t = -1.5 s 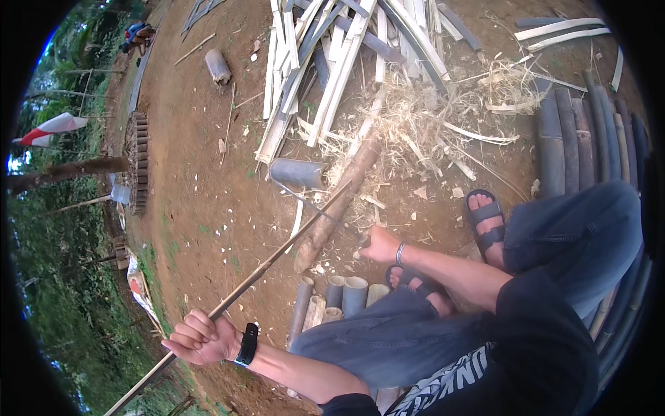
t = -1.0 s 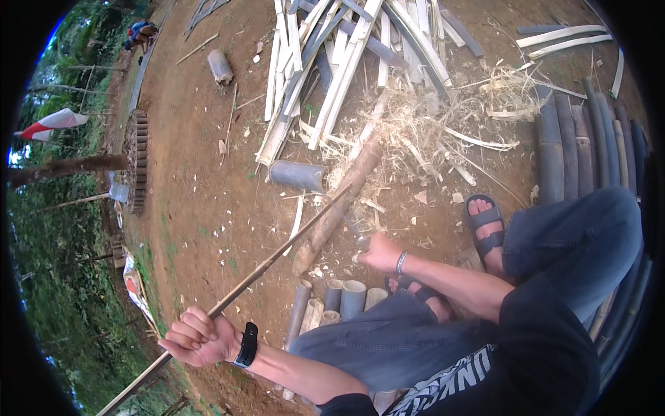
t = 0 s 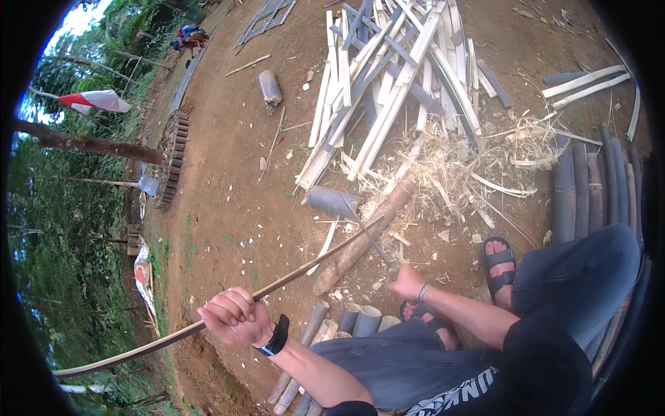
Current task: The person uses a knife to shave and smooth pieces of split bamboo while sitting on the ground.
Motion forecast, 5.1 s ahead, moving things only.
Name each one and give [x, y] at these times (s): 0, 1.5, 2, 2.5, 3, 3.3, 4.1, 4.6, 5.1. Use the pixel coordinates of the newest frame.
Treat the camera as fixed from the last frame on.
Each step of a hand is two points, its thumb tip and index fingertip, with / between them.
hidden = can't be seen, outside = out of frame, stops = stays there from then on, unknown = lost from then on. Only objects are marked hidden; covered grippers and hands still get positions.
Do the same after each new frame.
long split bamboo strip: [265, 291] [165, 247] [140, 239] [127, 235] [127, 229] [130, 234] [126, 253] [108, 235] [134, 213]
long knife with wooden handle: [372, 240] [266, 250] [286, 273] [285, 281] [300, 268] [291, 255] [311, 282] [313, 242] [308, 182]
left hand: [196, 312]/[230, 324] [71, 197]/[80, 186] [72, 185]/[76, 178] [68, 184]/[70, 173] [57, 174]/[64, 157] [50, 176]/[56, 161] [40, 176]/[39, 171] unknown
right hand: [389, 285]/[397, 286] [334, 318]/[336, 282] [331, 314]/[337, 305] [338, 324]/[345, 314] [360, 330]/[350, 296] [362, 336]/[353, 294] [359, 339]/[355, 315] [351, 311]/[348, 284] [344, 277]/[347, 241]

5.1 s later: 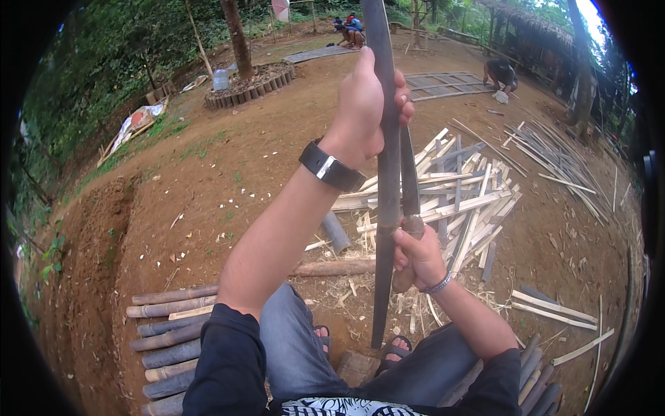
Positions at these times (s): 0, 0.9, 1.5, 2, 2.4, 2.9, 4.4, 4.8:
long split bamboo strip: [389, 151] [380, 149] [379, 153] [313, 143] [266, 205] [267, 201] [279, 238] [283, 237]
long knife with wooden handle: [410, 198] [408, 194] [408, 194] [417, 178] [435, 185] [437, 177] [326, 268] [331, 266]
left hand: [367, 51]/[398, 81] [356, 64]/[384, 91] [355, 55]/[381, 86] [273, 99]/[315, 129] [243, 199]/[278, 208] [234, 182]/[268, 190] [185, 215]/[234, 225] [195, 211]/[238, 227]
right hand: [394, 232]/[394, 227] [397, 223]/[394, 227] [394, 234]/[393, 229] [406, 228]/[415, 218] [459, 231]/[473, 226] [450, 227]/[463, 229] [326, 310]/[321, 335] [339, 301]/[331, 325]

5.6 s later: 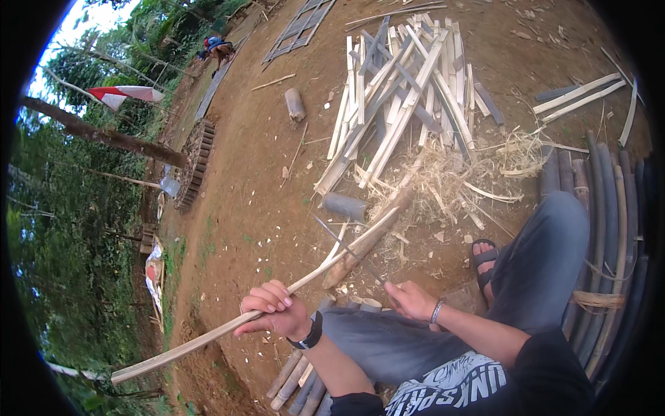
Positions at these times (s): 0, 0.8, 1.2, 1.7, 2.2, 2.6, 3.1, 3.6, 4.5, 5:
long split bamboo strip: [288, 291] [263, 275] [265, 280] [264, 276] [265, 266] [264, 265] [263, 265] [264, 261] [269, 270] [275, 275]
long knife with wooden handle: [354, 255] [378, 227] [358, 245] [350, 225] [360, 239] [363, 241] [356, 237] [360, 240] [356, 237] [345, 241]
left hand: [232, 335]/[268, 311] [245, 291]/[289, 271] [249, 294]/[290, 277] [250, 288]/[293, 272] [246, 281]/[290, 267] [248, 278]/[293, 265] [248, 278]/[292, 265] [248, 273]/[293, 261] [248, 286]/[291, 267] [254, 295]/[296, 275]
right hand: [388, 281]/[402, 306] [408, 262]/[414, 285] [387, 272]/[398, 300] [388, 274]/[397, 301] [394, 272]/[400, 301] [390, 273]/[401, 299] [390, 276]/[402, 304] [385, 271]/[393, 297] [377, 270]/[390, 295] [376, 271]/[389, 298]

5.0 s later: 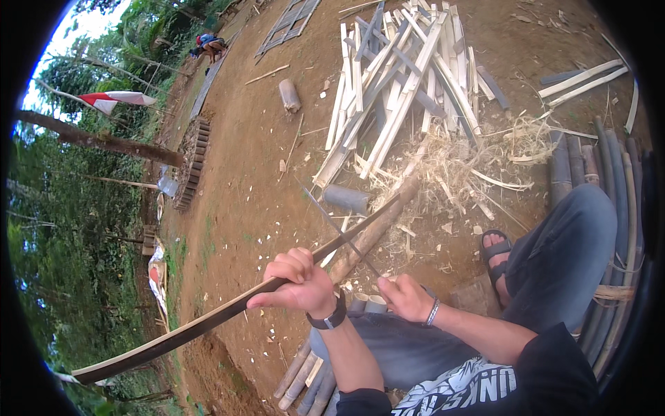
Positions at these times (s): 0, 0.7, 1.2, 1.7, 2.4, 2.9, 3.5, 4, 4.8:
long split bamboo strip: [269, 286] [271, 293] [274, 293] [269, 287] [269, 286] [270, 274] [272, 266] [273, 260] [280, 259]
long knife with wooden handle: [347, 240] [357, 236] [378, 231] [368, 239] [370, 236] [355, 239] [393, 200] [392, 205] [381, 208]
left hand: [246, 309]/[294, 284] [246, 321]/[298, 295] [248, 319]/[301, 293] [246, 310]/[293, 285] [235, 308]/[278, 288] [225, 303]/[266, 285] unknown
right hand: [383, 272]/[398, 300] [386, 271]/[405, 297] [395, 264]/[409, 294] [388, 271]/[399, 297] [384, 265]/[402, 292] [383, 260]/[401, 284] [403, 220]/[415, 244] [404, 222]/[412, 245] [400, 218]/[417, 237]

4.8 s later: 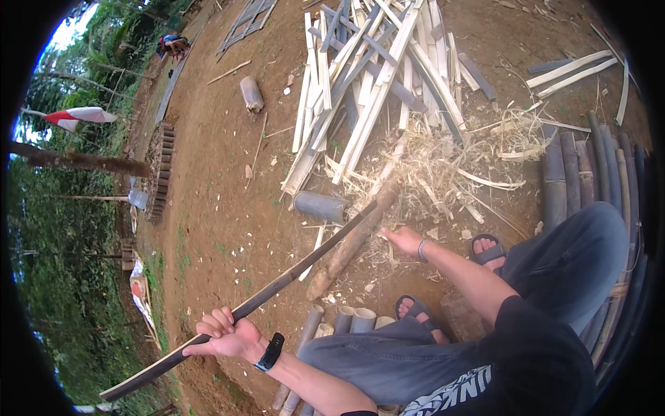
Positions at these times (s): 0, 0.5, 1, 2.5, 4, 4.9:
long split bamboo strip: [253, 303] [262, 304] [261, 304] [260, 304] [265, 306] [270, 296]
long knife with wooden handle: [359, 220] [343, 233] [340, 247] [306, 264] [363, 228] [359, 234]
left hand: [183, 353]/[216, 338] [194, 360]/[225, 345] [193, 361]/[225, 346] [190, 363]/[223, 347] [187, 363]/[223, 346] [184, 364]/[220, 348]
right hand: [381, 230]/[401, 250] [370, 249]/[395, 265] [368, 265]/[393, 277] [340, 281]/[369, 295] [381, 245]/[397, 269] [387, 244]/[403, 265]

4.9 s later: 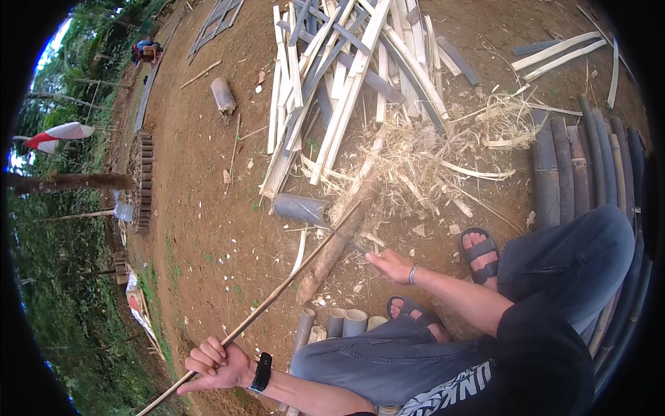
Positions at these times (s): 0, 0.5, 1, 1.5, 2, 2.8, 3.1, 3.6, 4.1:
long split bamboo strip: [253, 316] [236, 325] [231, 339] [231, 335] [234, 328] [239, 320] [240, 318] [239, 321] [233, 344]
long knife with wooden handle: [342, 237] [310, 251] [286, 274] [313, 254] [351, 237] [361, 211] [363, 212] [360, 221] [299, 278]
left hand: [180, 391]/[211, 373] [175, 385]/[208, 368] [181, 389]/[212, 368] [178, 388]/[210, 368] [173, 384]/[205, 366] [172, 382]/[201, 364] [170, 380]/[201, 364] [176, 388]/[207, 370] [188, 395]/[222, 375]
right hand: [371, 247]/[390, 266] [337, 281]/[363, 301] [332, 288]/[362, 309] [352, 270]/[377, 291] [366, 254]/[386, 276] [376, 230]/[394, 251] [378, 229]/[397, 247] [376, 237]/[393, 258] [336, 303]/[370, 318]

